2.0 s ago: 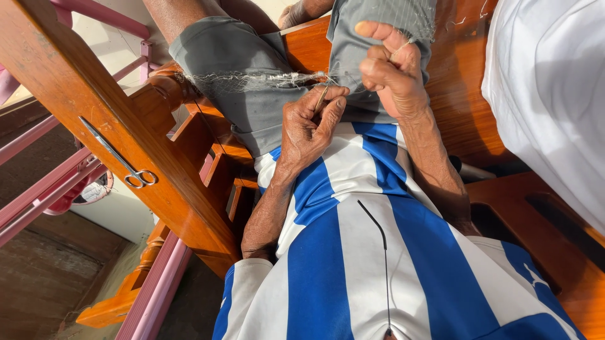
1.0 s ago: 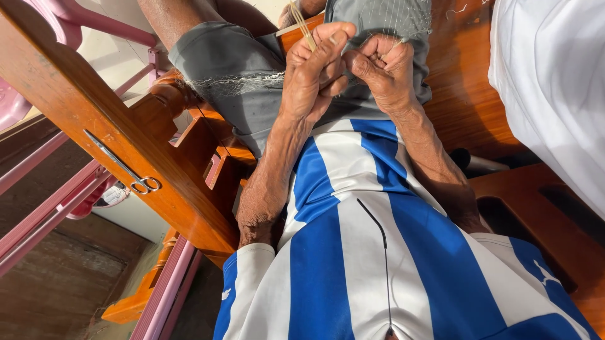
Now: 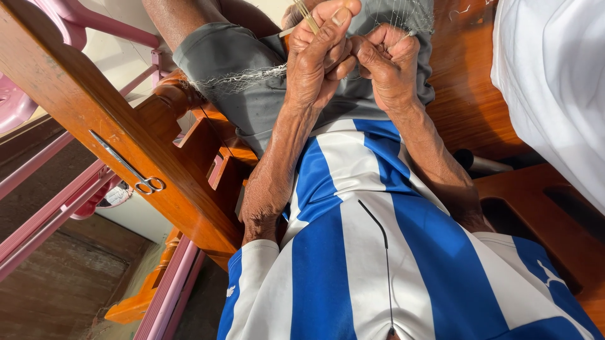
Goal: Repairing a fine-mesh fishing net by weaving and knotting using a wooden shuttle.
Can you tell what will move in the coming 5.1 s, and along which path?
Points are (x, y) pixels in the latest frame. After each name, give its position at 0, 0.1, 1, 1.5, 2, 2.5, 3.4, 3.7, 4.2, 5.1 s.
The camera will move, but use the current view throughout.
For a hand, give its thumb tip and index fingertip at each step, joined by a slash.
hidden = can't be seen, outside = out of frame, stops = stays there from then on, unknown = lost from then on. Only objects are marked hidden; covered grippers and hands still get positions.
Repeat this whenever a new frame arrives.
wooden netting shuttle: (308, 17) (309, 17) (304, 36) (283, 41) (314, 75) (344, 109) (519, 116) (541, 95) (466, 68) (350, 36)
fine-mesh fishing net: (369, 31) (369, 31) (368, 32) (362, 53) (366, 61) (353, 66) (342, 64) (338, 68) (335, 69) (353, 68)
left hand: (343, 16)/(359, 6) (343, 13)/(359, 2) (331, 30)/(347, 20) (313, 48)/(327, 43) (353, 75)/(358, 71) (318, 99)/(334, 91) (505, 133)/(497, 105) (514, 111)/(529, 82) (428, 63)/(437, 79) (317, 31)/(339, 21)
right hand: (359, 41)/(364, 54) (359, 40)/(363, 53) (357, 41)/(357, 42) (425, 21)/(402, 30) (402, 34)/(386, 21) (376, 57)/(374, 44) (375, 67)/(381, 11) (373, 46)/(366, 30) (375, 56)/(375, 60) (380, 57)/(385, 66)

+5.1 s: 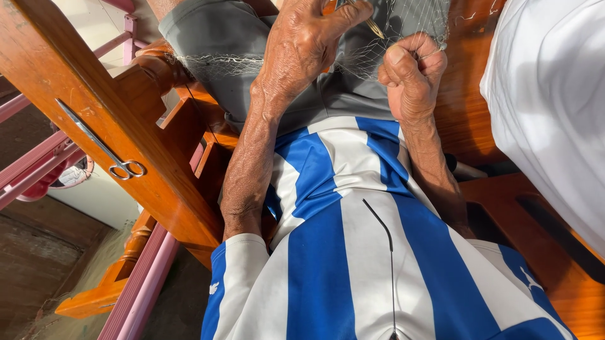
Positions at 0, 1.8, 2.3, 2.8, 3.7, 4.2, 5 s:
wooden netting shuttle: (372, 25) hidden hidden hidden (313, 68) (348, 93) (411, 107)
fine-mesh fishing net: (364, 60) (363, 73) (358, 72) (361, 71) (370, 71) (373, 64) (375, 62)
right hand: (394, 52)/(396, 62) (383, 64)/(388, 63) (378, 67)/(386, 66) (383, 65)/(389, 64) (394, 48)/(384, 54) (430, 38)/(401, 44) (415, 48)/(393, 53)

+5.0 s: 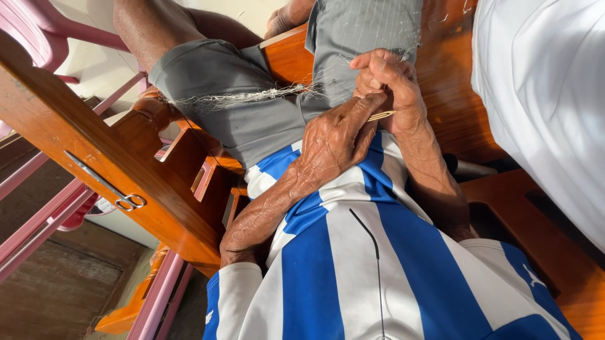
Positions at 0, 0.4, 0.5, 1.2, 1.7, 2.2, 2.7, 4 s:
wooden netting shuttle: (378, 116) (378, 106) (379, 108) (363, 104) (339, 56) (335, 47) (339, 54) (344, 121)
fine-mesh fishing net: (338, 77) (343, 66) (340, 69) (338, 73) (337, 80) (335, 79) (335, 81) (335, 89)
left hand: (372, 119)/(382, 97) (367, 114)/(376, 83) (369, 113)/(380, 85) (349, 121)/(360, 85) (307, 47)/(328, 50) (305, 37)/(327, 40) (311, 44)/(341, 48) (342, 131)/(352, 112)
right hand: (375, 60)/(357, 66) (405, 51)/(393, 20) (407, 51)/(395, 19) (358, 66)/(357, 71) (365, 64)/(363, 71) (368, 67)/(366, 73) (368, 67)/(365, 72) (377, 70)/(375, 82)

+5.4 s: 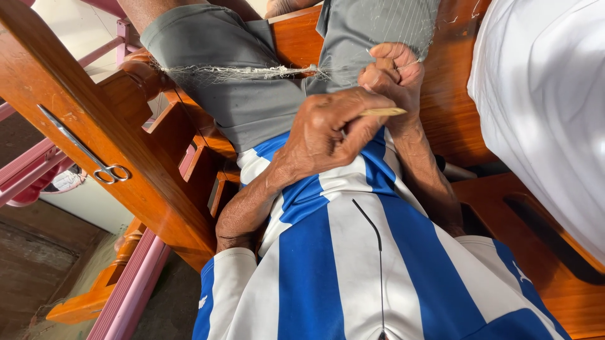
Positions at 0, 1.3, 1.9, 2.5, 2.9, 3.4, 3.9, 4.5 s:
wooden netting shuttle: (380, 112) (337, 129) outside (336, 62) (343, 56) (364, 53) (400, 52) (385, 132)
fine-mesh fishing net: (345, 70) (345, 66) (241, 70) (348, 72) (346, 73) (386, 27) (392, 24) (342, 78)
left hand: (383, 115)/(397, 106) (323, 125)/(319, 133) outside/(512, 107) (328, 60)/(313, 66) (333, 56)/(319, 62) (356, 61)/(350, 42) (393, 65)/(395, 47) (382, 194)/(396, 191)
right hand: (369, 72)/(373, 58) (366, 61)/(367, 50) (378, 42)/(386, 68) (380, 42)/(379, 58) (379, 43)/(378, 61) (374, 49)/(382, 70) (384, 58)/(384, 67) (389, 58)/(369, 61)

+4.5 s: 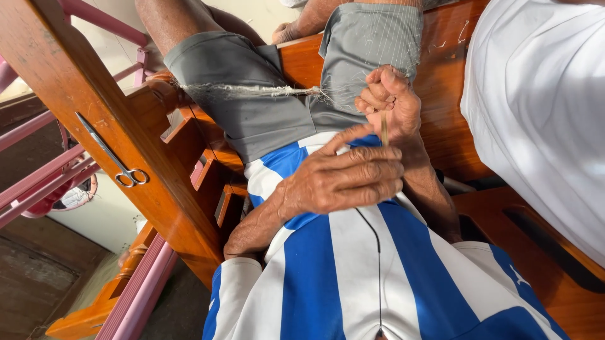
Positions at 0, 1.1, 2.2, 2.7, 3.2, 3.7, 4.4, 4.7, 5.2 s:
wooden netting shuttle: (384, 134) (368, 119) hidden (374, 28) (372, 38) (370, 44) (364, 15) (366, 76) (361, 147)
fine-mesh fishing net: (345, 94) (371, 72) (342, 85) (343, 82) (342, 79) (342, 79) (394, 52) (349, 76) (342, 83)
left hand: (382, 188)/(395, 187) (400, 141)/(409, 136) (358, 7)/outside outside/(358, 2) outside (355, 14)/(352, 28) (382, 77)/(389, 73) (359, 135)/(362, 133) (359, 146)/(348, 149)
right hand: (387, 77)/(368, 80) (360, 88)/(363, 81) (367, 63)/(360, 67) (375, 65)/(364, 67) (382, 68)/(372, 73) (382, 64)/(375, 74) (379, 68)/(371, 59) (384, 66)/(370, 70) (371, 78)/(371, 68)

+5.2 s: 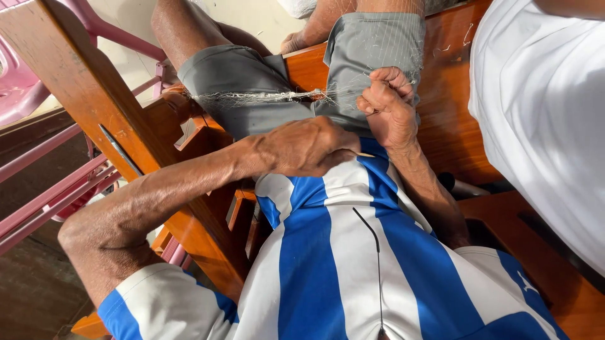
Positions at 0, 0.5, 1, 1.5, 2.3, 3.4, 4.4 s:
wooden netting shuttle: (363, 155) (499, 104) hidden hidden (371, 61) (327, 74) (359, 120)
fine-mesh fishing net: (346, 93) (347, 83) (351, 96) (351, 89) (347, 88) (357, 93) (364, 86)
left hand: (361, 154)/(350, 156) (488, 111)/(505, 115) (390, 50)/(407, 59) (369, 33)/(375, 26) (364, 41)/(364, 55) (336, 87)/(348, 85) (360, 118)/(365, 115)
right hand: (374, 87)/(374, 77) (376, 86)/(392, 76) (381, 86)/(388, 87) (389, 79)/(385, 87) (386, 77)/(384, 87) (386, 74)/(374, 79) (381, 75)/(382, 89)

